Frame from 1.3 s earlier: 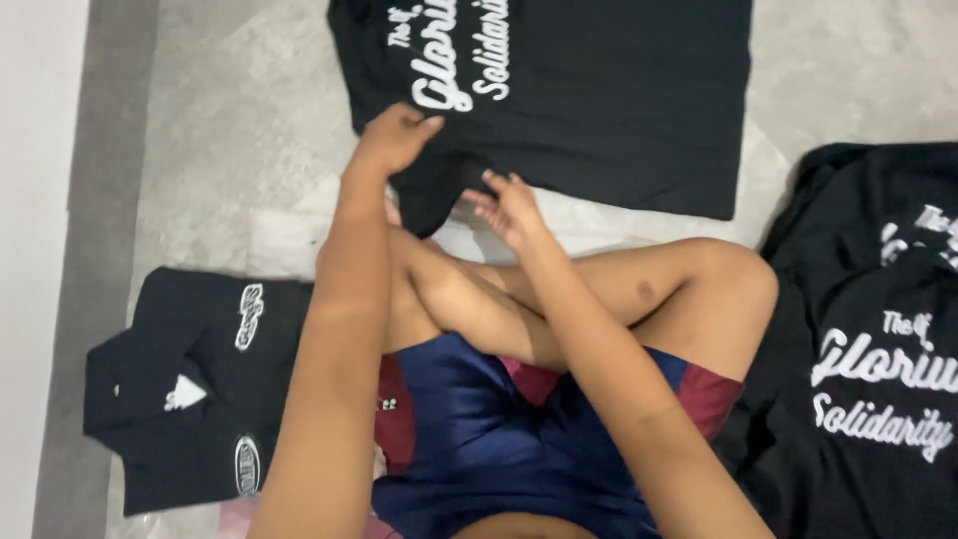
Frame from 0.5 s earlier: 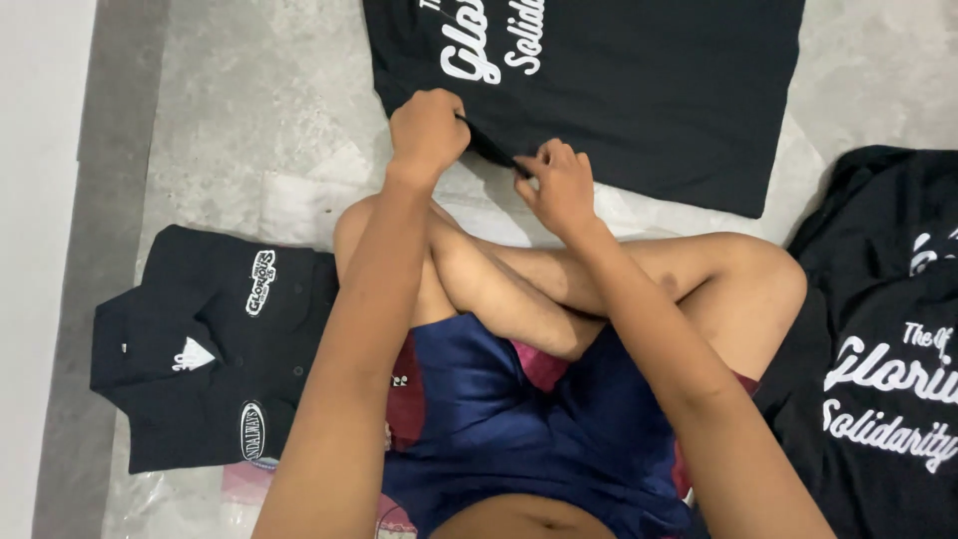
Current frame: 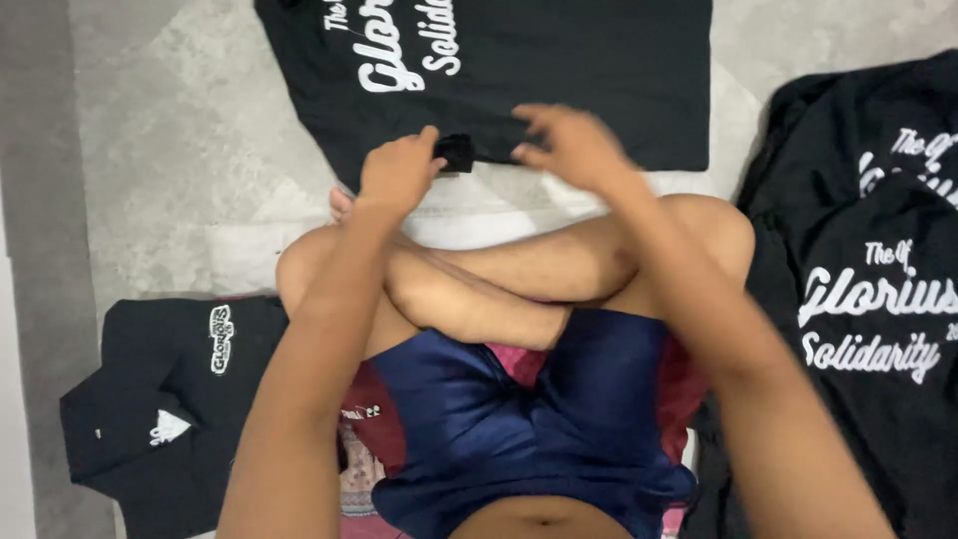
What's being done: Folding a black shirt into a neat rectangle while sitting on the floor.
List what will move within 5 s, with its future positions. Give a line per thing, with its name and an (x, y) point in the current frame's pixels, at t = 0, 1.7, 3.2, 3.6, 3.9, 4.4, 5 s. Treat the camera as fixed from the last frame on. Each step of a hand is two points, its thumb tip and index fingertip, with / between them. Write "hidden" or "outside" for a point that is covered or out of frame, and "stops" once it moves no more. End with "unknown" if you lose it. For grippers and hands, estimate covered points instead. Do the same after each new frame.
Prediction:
black shirt with white lettering: (509, 67) (527, 92) (524, 62) (523, 63) (523, 58) (512, 47) (511, 49)
right hand: (521, 148)/(518, 113) (712, 82)/(726, 83) (457, 87)/(477, 70) (463, 69)/(474, 53) (453, 43)/(463, 43) (486, 93)/(463, 86) (471, 110)/(462, 99)

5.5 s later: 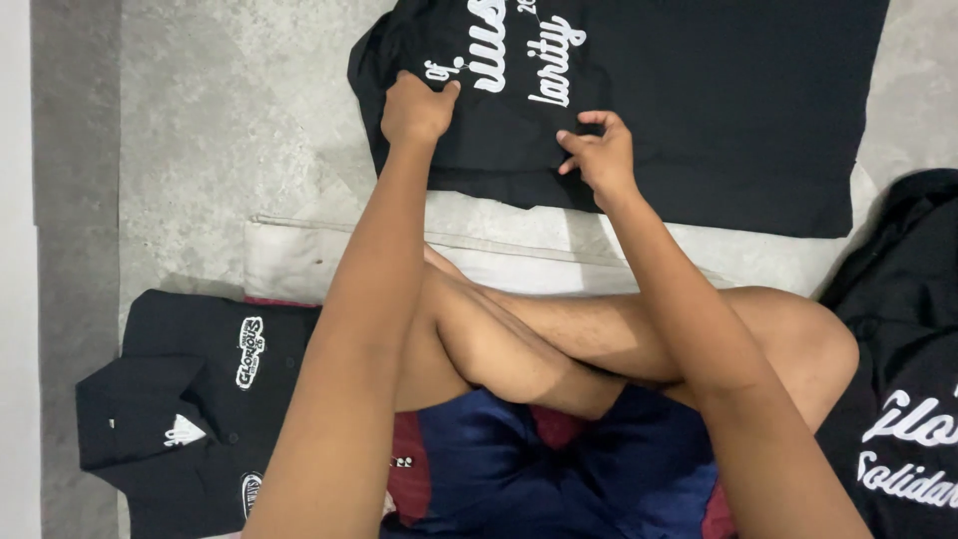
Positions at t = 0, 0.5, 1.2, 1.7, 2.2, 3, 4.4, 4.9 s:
black shirt with white lettering: (629, 90) (624, 91) (617, 83) (637, 81) (633, 74) (623, 117) (616, 136) (597, 104)
left hand: (454, 80)/(421, 92) (454, 81)/(428, 78) (443, 112)/(441, 93) (481, 143)/(476, 123) (491, 200)/(489, 155) (474, 218)/(471, 207) (505, 175)/(489, 153) (555, 149)/(544, 102)
right hand: (559, 133)/(578, 123) (567, 145)/(576, 112) (527, 164)/(539, 123) (605, 157)/(645, 110) (650, 209)/(652, 208) (635, 258)/(647, 237) (635, 241)/(666, 225) (624, 59)/(632, 24)

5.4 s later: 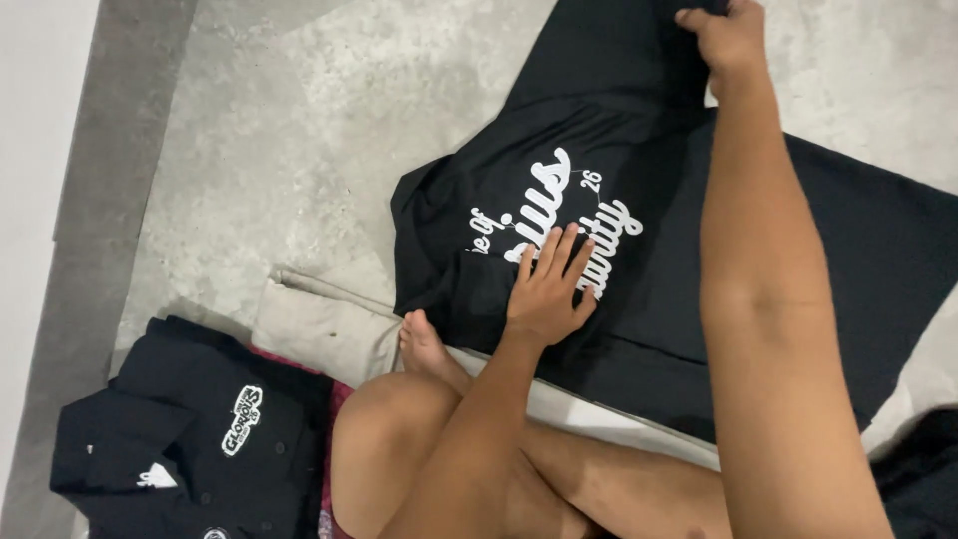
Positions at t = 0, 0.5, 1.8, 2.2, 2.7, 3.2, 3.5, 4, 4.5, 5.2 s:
black shirt with white lettering: (651, 247) (635, 267) (650, 290) (638, 291) (653, 295) (677, 299) (667, 353) (645, 337) (653, 352) (656, 357)
left hand: (591, 286)/(593, 240) (544, 265)/(560, 250) (544, 302)/(543, 284) (550, 307)/(544, 290) (566, 299)/(553, 287) (607, 320)/(587, 313) (565, 352)/(548, 346) (471, 302)/(453, 287) (462, 322)/(434, 279) (467, 329)/(481, 301)
right hand: (679, 17)/(696, 8) (614, 318)/(590, 286) (825, 291)/(862, 242) (897, 323)/(949, 311) (779, 273)/(810, 228) (721, 348)/(754, 300) (583, 393)/(591, 348) (556, 359)/(560, 331) (580, 357)/(579, 350) (594, 368)/(577, 346)

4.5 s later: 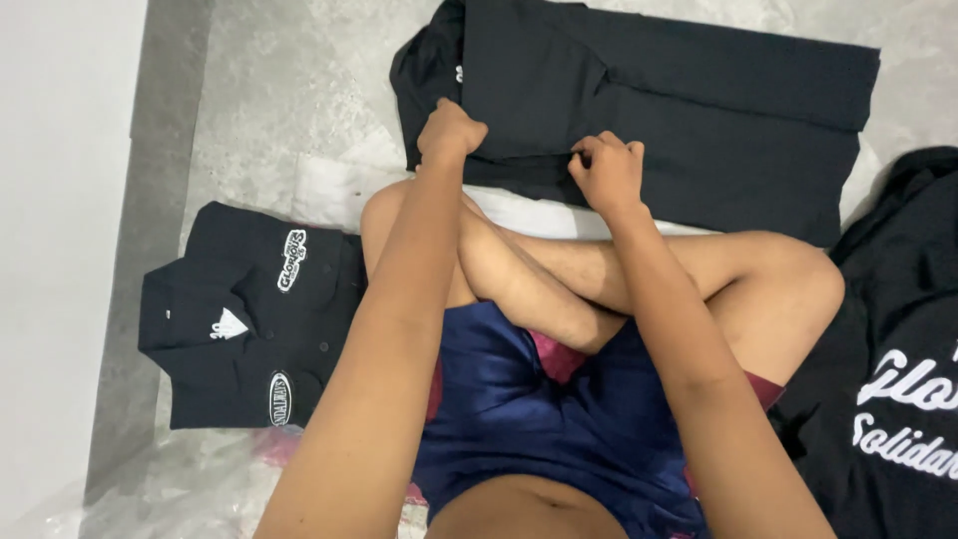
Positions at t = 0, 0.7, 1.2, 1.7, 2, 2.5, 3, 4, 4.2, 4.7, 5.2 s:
black shirt with white lettering: (636, 120) (639, 119) (636, 113) (622, 109) (625, 107) (632, 111) (630, 125) (548, 82) (552, 85) (569, 88) (580, 87)
left hand: (473, 131)/(444, 110) (478, 139)/(485, 116) (477, 55)/(465, 62) (481, 50)/(463, 75) (483, 50)/(469, 69) (562, 121)/(551, 86) (587, 168)/(572, 100) (508, 134)/(475, 66) (560, 139)/(558, 65) (715, 237)/(728, 168) (719, 198)/(719, 171)
right hand: (580, 158)/(577, 153) (592, 156)/(573, 138) (585, 74)/(593, 85) (582, 52)/(589, 48) (552, 80)/(563, 42) (636, 118)/(650, 72) (656, 177)/(677, 156) (727, 176)/(768, 174) (715, 185)/(744, 181) (720, 155)/(744, 157) (754, 121)/(743, 135)

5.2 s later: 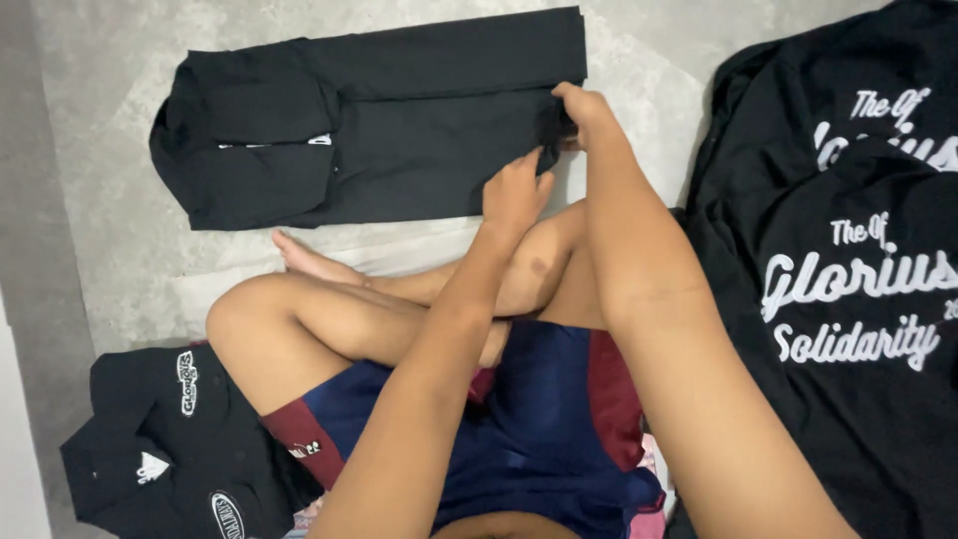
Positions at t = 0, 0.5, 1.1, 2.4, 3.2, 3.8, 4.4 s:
black shirt with white lettering: (377, 123) (380, 120) (378, 117) (339, 128) (340, 126) (334, 129) (331, 124)
left hand: (545, 175)/(538, 149) (544, 175)/(532, 189) (546, 174)/(537, 189) (431, 193)/(430, 208) (421, 85)/(415, 98) (416, 46)/(401, 73) (417, 20)/(385, 39)
right hand: (552, 91)/(555, 105) (571, 75)/(581, 87) (567, 70)/(583, 85) (486, 113)/(504, 106) (471, 100)/(475, 114) (479, 121)/(496, 125) (475, 115)/(500, 115)

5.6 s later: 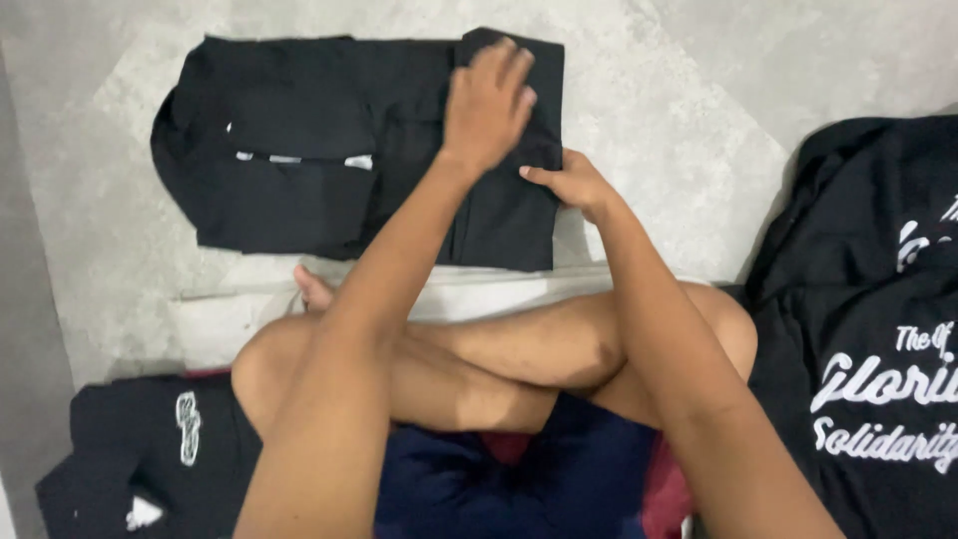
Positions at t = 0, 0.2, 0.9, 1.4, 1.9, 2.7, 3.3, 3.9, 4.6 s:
black shirt with white lettering: (374, 150) (376, 159) (413, 165) (420, 171) (438, 164) (440, 171) (486, 127) (458, 137) (478, 171)
left hand: (527, 96)/(526, 62) (553, 210)/(550, 157) (582, 264)/(565, 195) (571, 246)/(572, 204) (599, 262)/(604, 220) (404, 247)/(417, 240) (423, 187)/(416, 197) (387, 191)/(366, 194) (367, 170)/(346, 175)
right hand: (528, 167)/(531, 164) (549, 164)/(550, 161) (574, 139)/(576, 138) (611, 139)/(584, 148) (591, 112)/(595, 120) (395, 117)/(413, 85) (558, 165)/(577, 166) (552, 173)/(588, 141) (589, 163)/(614, 137)

